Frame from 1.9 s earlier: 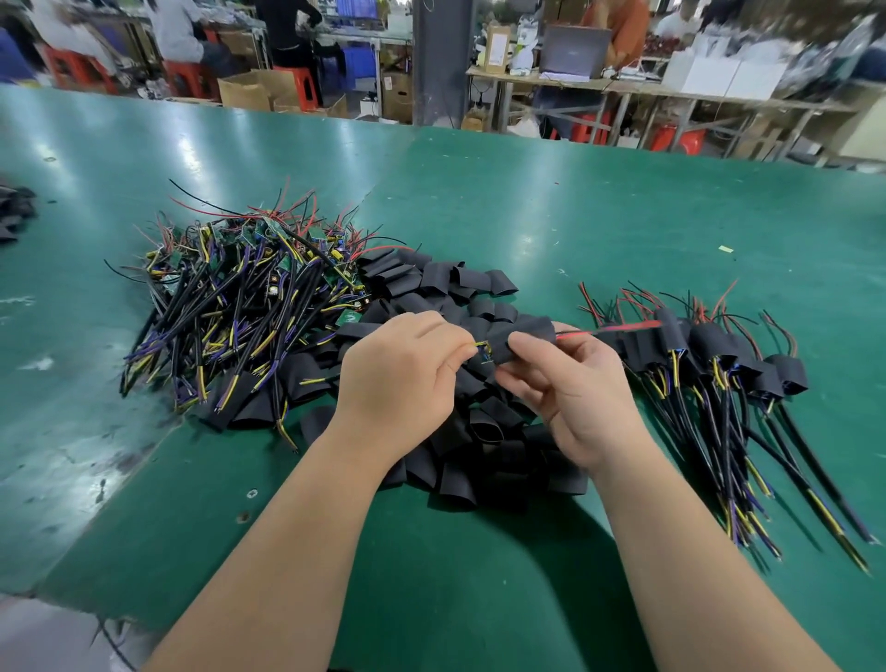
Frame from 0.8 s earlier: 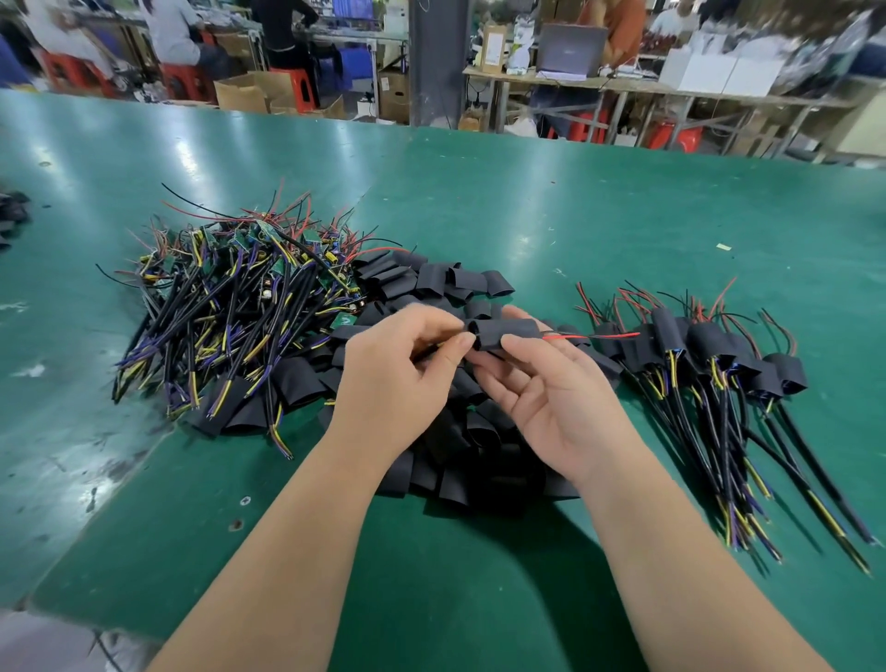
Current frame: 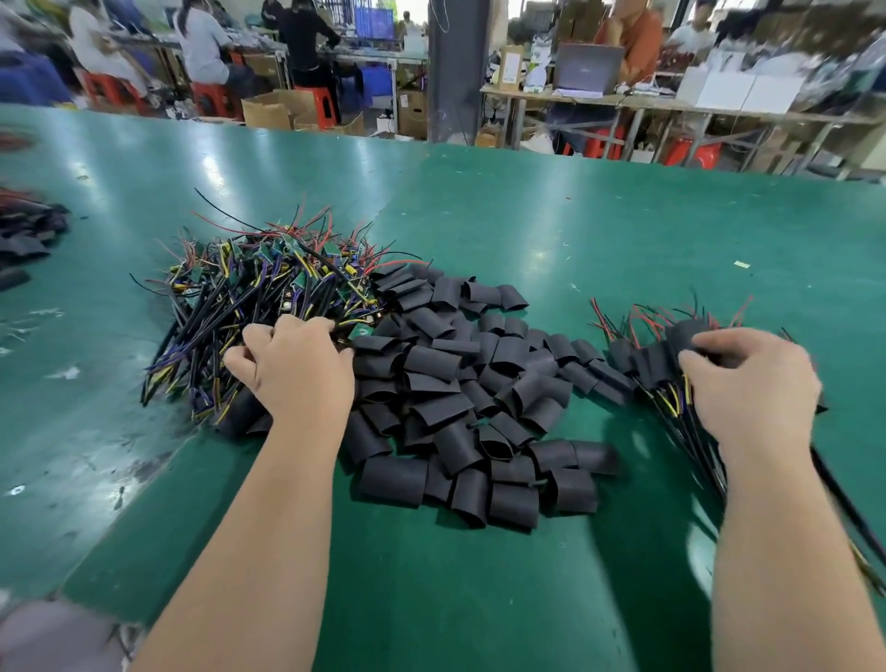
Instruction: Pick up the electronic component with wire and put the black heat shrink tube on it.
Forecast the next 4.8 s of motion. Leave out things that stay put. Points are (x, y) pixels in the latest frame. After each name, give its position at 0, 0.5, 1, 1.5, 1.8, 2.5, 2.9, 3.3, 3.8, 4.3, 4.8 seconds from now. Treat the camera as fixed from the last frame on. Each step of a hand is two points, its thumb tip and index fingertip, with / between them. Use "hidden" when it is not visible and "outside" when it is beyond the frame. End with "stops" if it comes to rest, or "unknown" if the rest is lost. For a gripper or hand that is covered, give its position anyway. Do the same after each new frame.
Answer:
small circuit board with wires: (689, 344) (672, 351) (688, 347) (707, 343) stops
black heat shrink tube: (688, 339) (666, 347) (699, 341) stops
small circuit board with wires: hidden hidden (314, 252) (568, 347) (514, 356) (456, 332) (448, 333) (439, 321) (439, 314) (457, 334) (496, 351)
black heat shrink tube: hidden hidden hidden hidden hidden hidden (450, 422) (515, 364) (621, 325) (604, 324) (543, 335)
left hand: (341, 347)/(326, 327) (306, 327)/(286, 295) (267, 302)/(266, 293) (439, 348)/(447, 341) (486, 360)/(491, 363) (429, 338)/(440, 344) (424, 338)/(430, 353) (409, 328)/(420, 337) (404, 323)/(421, 328) (428, 337)/(433, 344) (475, 361)/(481, 364)
right hand: (693, 351)/(687, 338) (662, 391)/(657, 370) (680, 358)/(684, 326) (581, 320)/(558, 332) (525, 360)/(520, 330) (513, 371)/(542, 362) (434, 434)/(428, 398) (495, 369)/(531, 390) (652, 311)/(611, 311) (636, 312)/(626, 310) (549, 341)/(555, 328)

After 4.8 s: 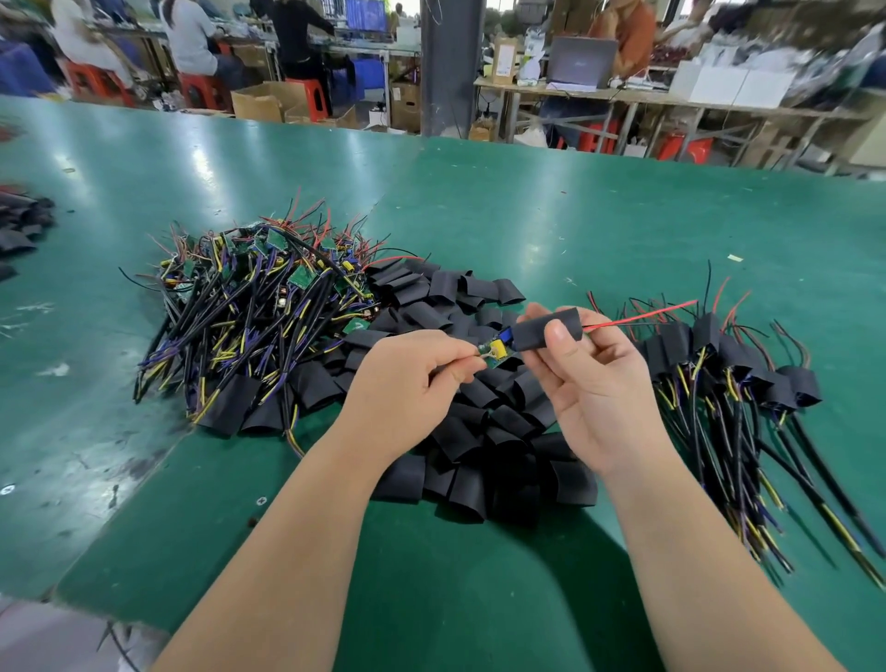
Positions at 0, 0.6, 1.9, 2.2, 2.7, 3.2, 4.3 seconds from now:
small circuit board with wires: (498, 345) (504, 359) (647, 296) (708, 314) (724, 333) (713, 338) (713, 338)
black heat shrink tube: (545, 328) (518, 353) (651, 291) (708, 310) (725, 329) (713, 334) (713, 334)
small circuit board with wires: hidden hidden hidden hidden hidden (403, 214) (471, 331)
left hand: (475, 355)/(481, 358) (478, 362)/(481, 370) (369, 300)/(365, 302) (320, 345)/(308, 323) (324, 342)/(314, 340) (293, 307)/(295, 298) (431, 341)/(444, 343)
right hand: (550, 335)/(556, 321) (521, 357)/(523, 342) (652, 289)/(654, 286) (704, 318)/(716, 303) (669, 377)/(658, 359) (597, 351)/(577, 340) (487, 354)/(496, 340)

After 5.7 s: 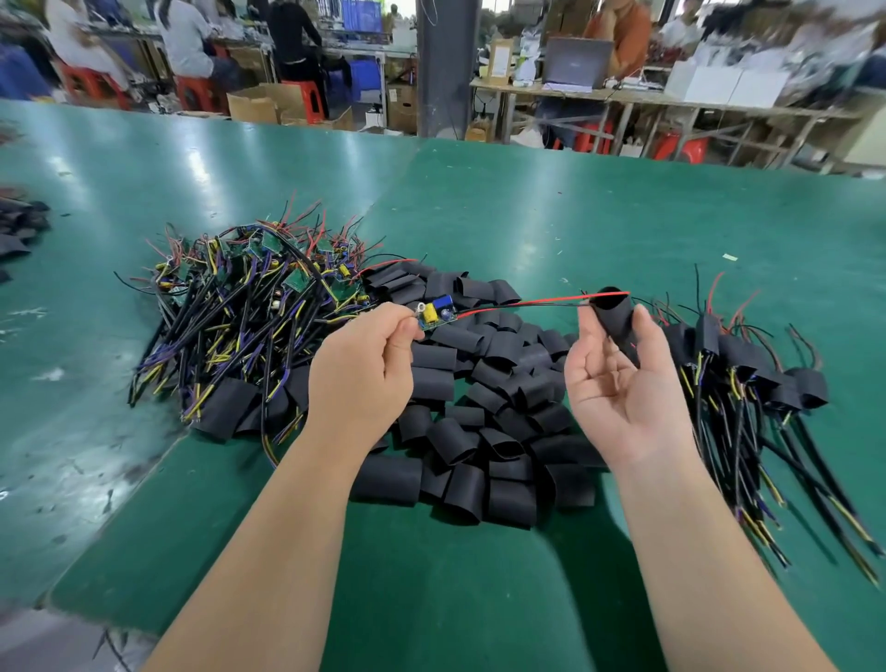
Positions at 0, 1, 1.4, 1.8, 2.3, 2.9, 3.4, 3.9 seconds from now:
small circuit board with wires: (436, 310) (470, 345) (484, 345) (483, 347) (512, 317) (667, 347) hidden hidden
black heat shrink tube: (613, 314) (511, 340) (496, 344) (496, 345) (521, 314) (665, 342) hidden hidden
left hand: (404, 315)/(414, 333) (437, 337)/(448, 363) (447, 340)/(458, 360) (449, 350)/(460, 364) (454, 322)/(454, 329) (343, 345)/(341, 335) (295, 338)/(292, 309) (275, 330)/(267, 325)
right hand: (628, 307)/(590, 309) (511, 346)/(514, 323) (503, 355)/(493, 336) (507, 343)/(497, 342) (516, 331)/(524, 319) (669, 364)/(657, 348) (617, 364)/(598, 353) (587, 366)/(572, 358)

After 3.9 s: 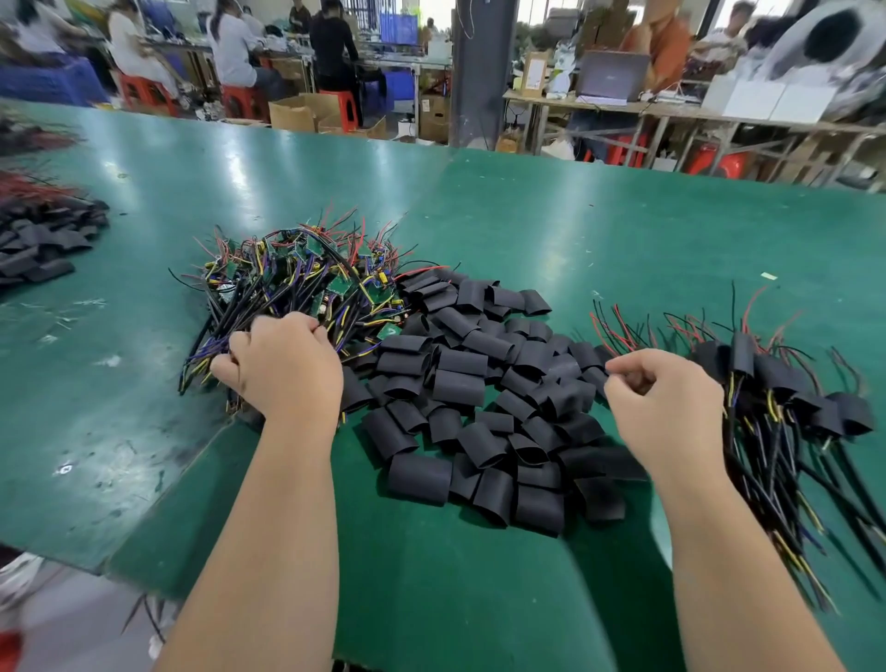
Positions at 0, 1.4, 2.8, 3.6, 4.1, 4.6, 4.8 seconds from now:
small circuit board with wires: (377, 284) (525, 348) (470, 317) (460, 305) (482, 328) (509, 339) (515, 349)
black heat shrink tube: hidden hidden (524, 352) (653, 322) (664, 320) (565, 339) (565, 340)
left hand: (315, 330)/(307, 324) (486, 346)/(494, 353) (432, 316)/(447, 317) (424, 305)/(441, 309) (446, 323)/(461, 324) (477, 337)/(494, 342) (484, 345)/(499, 356)
right hand: (619, 379)/(604, 371) (544, 349)/(546, 347) (493, 375)/(500, 343) (681, 325)/(650, 320) (691, 322)/(660, 321) (563, 350)/(557, 315) (563, 349)/(558, 321)

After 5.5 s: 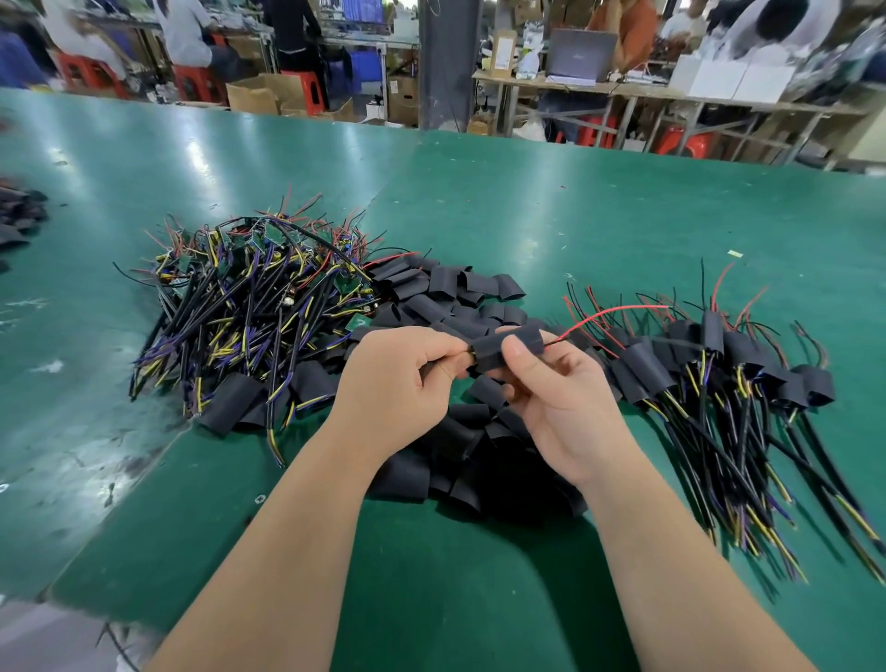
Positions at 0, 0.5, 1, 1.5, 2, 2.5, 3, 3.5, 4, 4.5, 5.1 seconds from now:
small circuit board with wires: (496, 351) (546, 313) (687, 338) hidden hidden hidden hidden hidden hidden hidden hidden
black heat shrink tube: (507, 348) (556, 310) (687, 332) (658, 349) hidden hidden hidden hidden hidden hidden hidden
small circuit board with wires: hidden hidden hidden hidden hidden hidden (334, 262) (491, 334) (498, 341) (419, 289) (425, 295)
left hand: (459, 352)/(471, 352) (463, 325)/(461, 333) (326, 337)/(317, 312) (298, 324)/(294, 324) (288, 322)/(286, 318) (290, 324)/(290, 297) (300, 277)/(309, 262) (449, 324)/(462, 318) (463, 345)/(475, 352) (381, 304)/(400, 311) (377, 301)/(397, 302)
right hand: (507, 346)/(498, 335) (537, 321)/(529, 325) (694, 351)/(693, 339) (644, 347)/(627, 326) (611, 349)/(592, 335) (599, 351)/(579, 337) (589, 351)/(570, 337) (505, 349)/(509, 323) (506, 349)/(517, 341) (486, 342)/(474, 327) (468, 330)/(483, 322)

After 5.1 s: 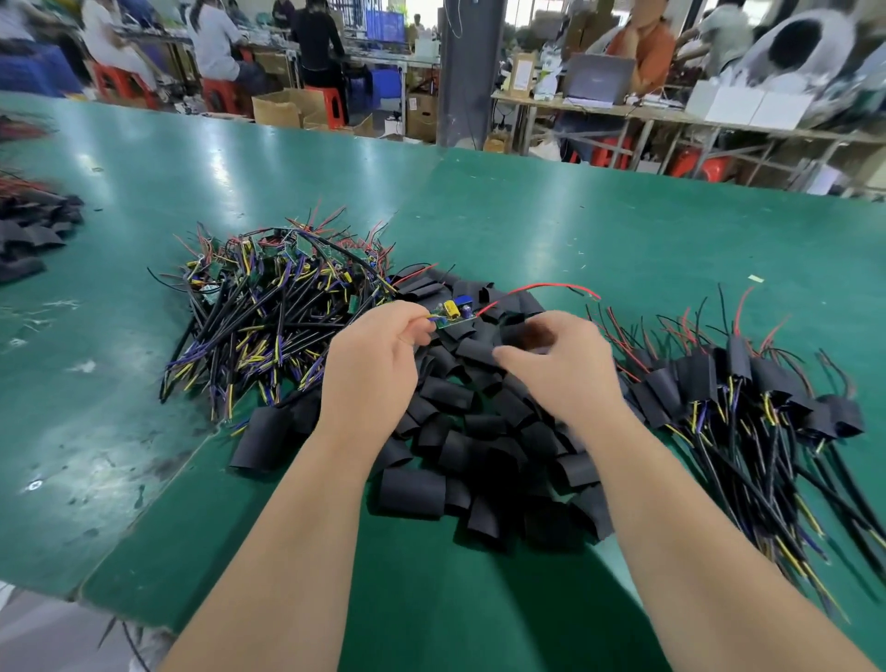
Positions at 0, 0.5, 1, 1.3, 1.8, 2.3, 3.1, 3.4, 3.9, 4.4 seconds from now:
small circuit board with wires: (454, 310) (466, 313) (466, 322) (472, 331) (503, 348) (512, 350) (516, 367) (526, 356) (522, 362) (665, 291)
black heat shrink tube: (521, 335) (632, 336) (652, 314) (633, 309) (557, 341) (555, 347) (531, 363) (543, 355) (531, 362) (670, 286)
left hand: (408, 315)/(426, 317) (421, 313)/(436, 320) (426, 320)/(441, 326) (430, 332)/(441, 330) (465, 337)/(476, 340) (472, 348)/(485, 350) (482, 355)/(490, 366) (486, 347)/(495, 366) (490, 358)/(496, 372) (434, 309)/(441, 328)
right hand: (494, 347)/(509, 339) (636, 333)/(615, 333) (669, 319)/(630, 307) (646, 313)/(638, 311) (548, 354)/(553, 340) (546, 357)/(542, 340) (514, 370)/(512, 355) (534, 362)/(521, 348) (508, 372)/(509, 350) (664, 293)/(666, 299)

